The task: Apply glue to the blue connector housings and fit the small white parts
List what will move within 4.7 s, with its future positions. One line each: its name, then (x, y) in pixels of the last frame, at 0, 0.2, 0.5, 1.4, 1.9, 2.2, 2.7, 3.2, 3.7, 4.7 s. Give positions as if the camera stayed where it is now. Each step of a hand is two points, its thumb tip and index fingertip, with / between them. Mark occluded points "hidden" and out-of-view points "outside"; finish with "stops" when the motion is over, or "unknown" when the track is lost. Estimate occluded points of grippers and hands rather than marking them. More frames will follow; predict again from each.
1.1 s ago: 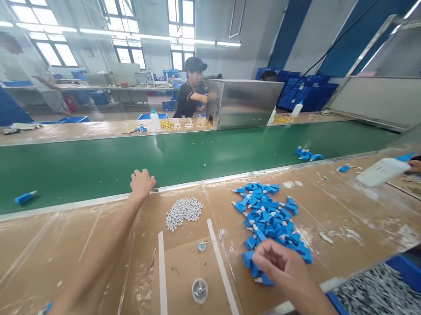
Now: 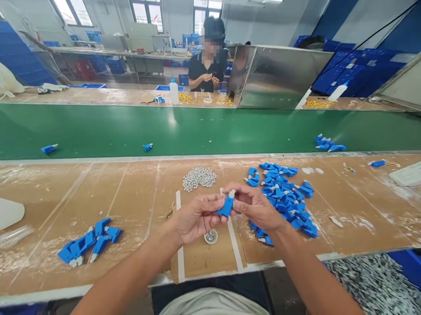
blue connector housing with white tip: (226, 206) (196, 206) (190, 218) (206, 237) (211, 242) (210, 241) (208, 241) (188, 240) (188, 239) (199, 242)
thin wooden glue stick: hidden (222, 221) (215, 232) (220, 230) (215, 230) (211, 234) (211, 233) (216, 208) hidden hidden
left hand: (225, 202)/(229, 202) (194, 206)/(199, 200) (186, 218)/(188, 214) (200, 229)/(205, 234) (204, 233)/(209, 240) (204, 233)/(209, 241) (199, 232)/(203, 241) (180, 230)/(184, 234) (176, 229)/(181, 233) (187, 236)/(195, 235)
right hand: (234, 206)/(225, 197) (221, 225)/(219, 220) (215, 231)/(217, 235) (231, 224)/(229, 226) (223, 228)/(220, 226) (219, 238)/(213, 240) (222, 233)/(220, 231) (216, 209)/(217, 209) (205, 189)/(205, 193) (196, 227)/(198, 235)

